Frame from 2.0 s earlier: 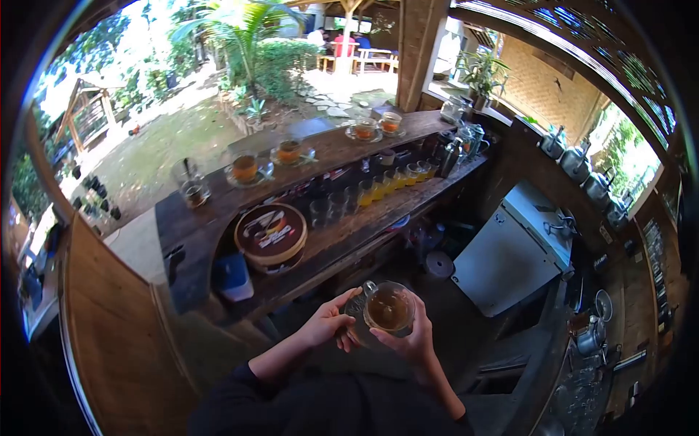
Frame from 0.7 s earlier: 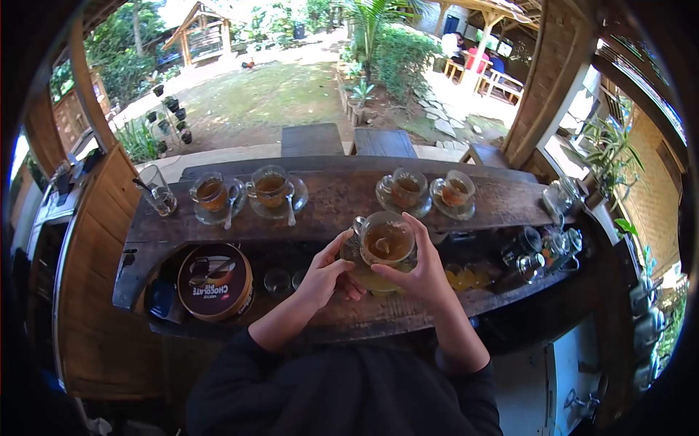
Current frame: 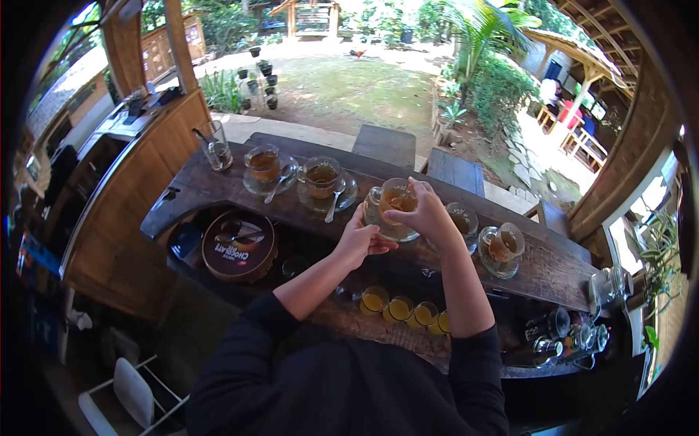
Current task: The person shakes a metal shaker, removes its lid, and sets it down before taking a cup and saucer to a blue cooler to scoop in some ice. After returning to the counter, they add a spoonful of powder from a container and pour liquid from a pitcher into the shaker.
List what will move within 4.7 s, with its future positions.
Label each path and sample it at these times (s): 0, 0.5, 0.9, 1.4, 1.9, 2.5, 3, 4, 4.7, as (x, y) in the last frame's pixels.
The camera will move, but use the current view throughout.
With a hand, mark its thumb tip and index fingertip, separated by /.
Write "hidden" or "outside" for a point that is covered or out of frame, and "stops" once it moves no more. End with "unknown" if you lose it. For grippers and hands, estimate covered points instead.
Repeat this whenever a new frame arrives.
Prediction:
glass teacup with saucer: (396, 207) (394, 204) (389, 201) (383, 198) stops
left hand: (379, 228)/(373, 205) (377, 225)/(369, 203) (378, 222)/(367, 205) (374, 222)/(364, 207) (374, 222)/(363, 215) (425, 285)/(431, 286) (527, 389)/(527, 407) (598, 376)/(599, 375) (585, 368)/(585, 363)
right hand: (386, 216)/(414, 179) (388, 213)/(409, 178) (383, 210)/(404, 175) (373, 205)/(397, 173) (373, 210)/(403, 173) (452, 315)/(457, 301) (498, 425)/(513, 411) (615, 359)/(623, 347) (647, 300)/(652, 290)

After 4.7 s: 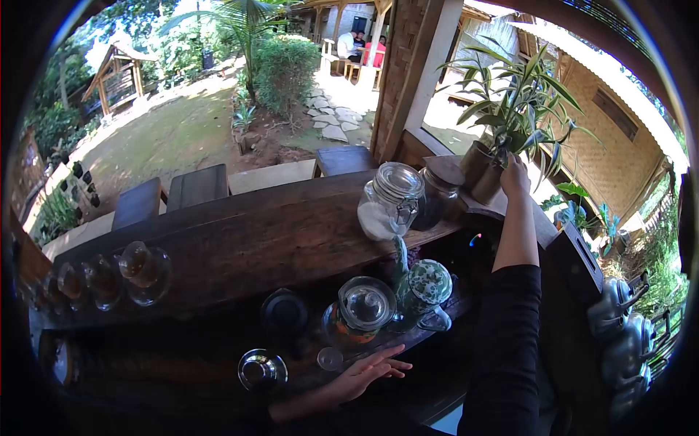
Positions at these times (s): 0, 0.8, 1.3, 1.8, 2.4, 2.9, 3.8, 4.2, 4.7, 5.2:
small metal teaspoon: hidden hidden (480, 421) outside (101, 393) (83, 323) (82, 293) (80, 293) (80, 299) (80, 299)
left hand: (387, 365)/(401, 346) (399, 377)/(413, 369) outside/(455, 427) outside outside (94, 403)/(103, 418) (77, 369)/(79, 361) (70, 371)/(73, 368) (63, 370)/(65, 367) (80, 385)/(84, 385)
right hand: (507, 171)/(510, 152) (565, 200)/(580, 193) (496, 410)/(513, 402) outside (104, 413)/(105, 406) (84, 353)/(87, 325) (78, 306)/(82, 295) (76, 310)/(82, 295) (73, 310)/(80, 293) (120, 379)/(121, 369)

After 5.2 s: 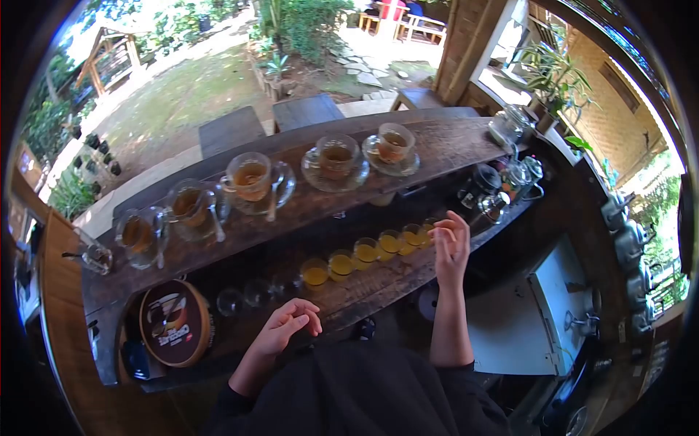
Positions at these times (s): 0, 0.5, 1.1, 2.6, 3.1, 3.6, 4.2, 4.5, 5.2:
steel cocktail shaker body: (482, 218) (478, 218) (493, 227) (308, 396) (264, 411) (244, 381) (238, 344) (217, 344) (203, 339)
steel cocktail shaker lid: (495, 204) (491, 206) (506, 212) (306, 404) (241, 416) (218, 373) (223, 322) (195, 323) (177, 320)
left hand: (304, 316)/(315, 310) (400, 296)/(409, 292) (421, 286)/(427, 277) (343, 425)/(284, 401) outside/(239, 414) (268, 422)/(226, 380) (252, 383)/(213, 336) (221, 387)/(189, 335) (203, 386)/(172, 335)
right hand: (439, 230)/(450, 213) (484, 215)/(510, 194) (506, 229)/(522, 199) (302, 430)/(290, 420) (229, 435)/(221, 425) (202, 393)/(184, 353) (226, 378)/(204, 298) (192, 375)/(171, 307) (167, 367)/(159, 303)

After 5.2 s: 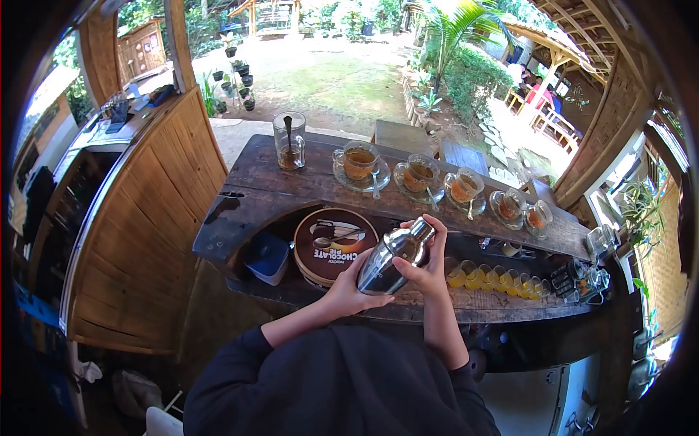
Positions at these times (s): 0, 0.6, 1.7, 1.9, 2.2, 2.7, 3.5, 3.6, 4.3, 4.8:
steel cocktail shaker body: (383, 269) (392, 275) (384, 271) (386, 275) (387, 275) (402, 275) (410, 278) (409, 278) (409, 287) (411, 285)
steel cocktail shaker lid: (413, 238) (431, 254) (419, 244) (419, 246) (420, 249) (435, 250) (446, 250) (445, 251) (463, 295) (436, 297)
right hand: (395, 263)/(425, 216) (434, 241)/(432, 236) (418, 230)/(416, 230) (420, 230)/(418, 230) (423, 235)/(421, 235) (437, 236)/(436, 237) (448, 234)/(445, 235) (448, 235)/(445, 235) (464, 285)/(465, 284) (429, 292)/(435, 287)

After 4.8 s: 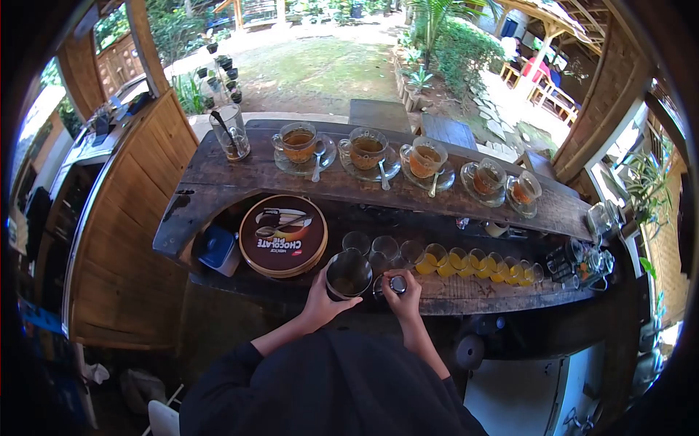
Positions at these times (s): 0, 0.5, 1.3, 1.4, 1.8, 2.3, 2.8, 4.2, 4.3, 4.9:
blue plastic lid: (215, 245) (215, 245) (215, 244) (217, 244) (217, 246) (187, 298) (199, 289) (207, 288) stops
long metal scooping spoon: hidden hidden hidden hidden hidden (231, 242) (208, 258) (224, 245) (224, 244) (230, 243)
left hand: (357, 300)/(340, 262) (357, 298)/(327, 263) (213, 254)/(194, 244) (213, 250)/(197, 241) (204, 253)/(198, 248) (171, 300)/(173, 298) (181, 289)/(185, 287) (187, 285)/(190, 284) stops
right hand: (385, 281)/(391, 276) (376, 292)/(396, 272) (423, 289)/(440, 280) (420, 269)/(433, 259) (244, 244)/(240, 231) (230, 241)/(225, 234) (203, 266)/(196, 262) (214, 235)/(216, 236) (214, 232)/(216, 233) (221, 224)/(222, 227)

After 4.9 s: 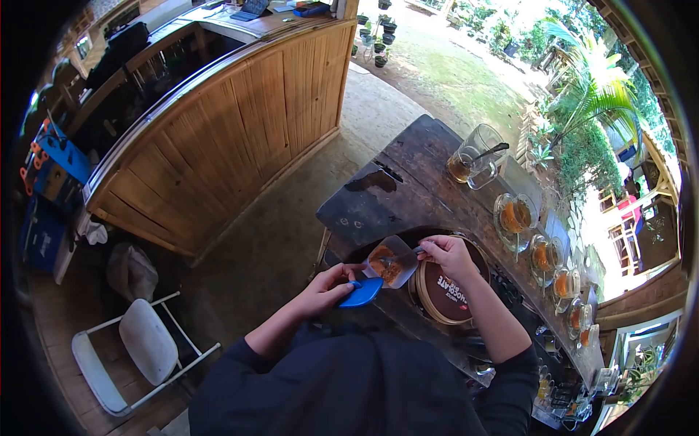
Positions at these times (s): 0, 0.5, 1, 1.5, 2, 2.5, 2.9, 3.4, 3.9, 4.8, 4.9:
blue plastic lid: (360, 292) (360, 291) (359, 292) (378, 298) (421, 312) (427, 300) (398, 278) (389, 276) (403, 266) (424, 280) (424, 280)
long metal scooping spoon: (404, 256) (408, 254) (412, 251) (474, 267) (534, 343) (515, 357) (481, 293) (428, 259) (432, 262) hidden hidden
left hand: (352, 287)/(352, 284) (352, 286)/(351, 284) (351, 288)/(352, 285) (371, 292)/(373, 289) (418, 305)/(422, 303) (424, 295)/(427, 292) (391, 283)/(388, 274) (384, 278)/(381, 265) (404, 268)/(399, 257) (459, 322)/(455, 294) (480, 358)/(485, 324)

